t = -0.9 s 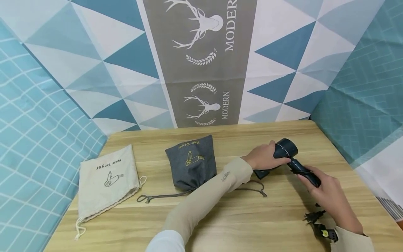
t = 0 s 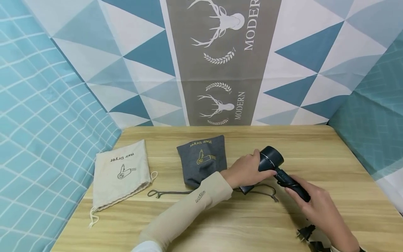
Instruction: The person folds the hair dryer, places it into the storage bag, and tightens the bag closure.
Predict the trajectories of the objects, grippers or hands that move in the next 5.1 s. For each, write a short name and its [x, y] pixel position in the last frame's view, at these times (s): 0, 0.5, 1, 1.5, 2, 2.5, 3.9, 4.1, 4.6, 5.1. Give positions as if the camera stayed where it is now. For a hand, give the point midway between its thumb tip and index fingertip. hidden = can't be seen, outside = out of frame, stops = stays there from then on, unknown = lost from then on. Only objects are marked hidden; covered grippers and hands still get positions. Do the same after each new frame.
dark teal folding hair dryer: [271, 167] [253, 171] [228, 180] [216, 183] [221, 189] [221, 189] [223, 191] [224, 193] [217, 185] [222, 189]
left hand: [265, 163] [246, 168] [219, 170] [208, 173] [214, 179] [214, 176] [211, 177] [214, 177] [206, 168] [210, 169]
right hand: [286, 183] [268, 188] [248, 191] [240, 194] [240, 203] [244, 198] [242, 196] stops

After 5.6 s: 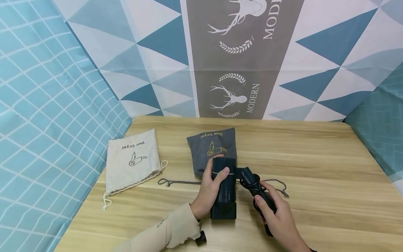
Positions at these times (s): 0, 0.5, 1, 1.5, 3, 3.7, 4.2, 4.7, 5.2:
dark teal folding hair dryer: [232, 186] [237, 186] [234, 186] [219, 179] [217, 183] [217, 185] [215, 186] [212, 187] [201, 187]
beige drawstring hair dryer bag: [132, 161] [132, 161] [132, 161] [132, 161] [125, 160] [136, 159] [148, 158] [146, 157] [145, 164]
left hand: [223, 162] [225, 160] [221, 159] [198, 153] [146, 165] [142, 186] [162, 178] [155, 161] [160, 161]
right hand: [254, 191] [257, 190] [249, 187] [236, 195] [232, 200] [233, 200] [232, 201] [229, 201] [217, 196]

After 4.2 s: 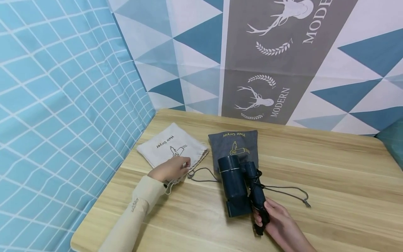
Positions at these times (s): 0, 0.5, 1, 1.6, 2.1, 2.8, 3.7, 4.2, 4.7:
dark teal folding hair dryer: [240, 185] [236, 186] [225, 184] [214, 189] [215, 181] [210, 182] [218, 185] [215, 191] [213, 196]
beige drawstring hair dryer bag: [174, 150] [175, 149] [177, 155] [177, 160] [185, 160] [187, 161] [199, 164] [199, 166] [198, 167]
left hand: [184, 171] [180, 154] [187, 154] [196, 155] [196, 157] [201, 164] [215, 176] [217, 182] [217, 184]
right hand: [257, 202] [253, 202] [241, 195] [226, 195] [228, 190] [218, 187] [216, 175] [212, 171] [206, 175]

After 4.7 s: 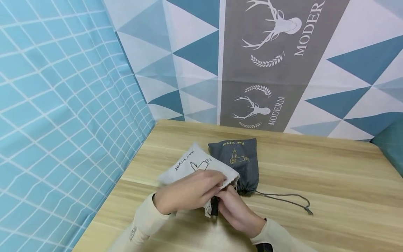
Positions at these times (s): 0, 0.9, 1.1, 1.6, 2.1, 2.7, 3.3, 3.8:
left hand: [218, 190] [212, 198] [214, 198] [221, 206] [222, 212] [187, 214] [179, 208] [158, 212]
right hand: [207, 183] [218, 205] [217, 215] [212, 214] [217, 212] [222, 194] [222, 216] [238, 209]

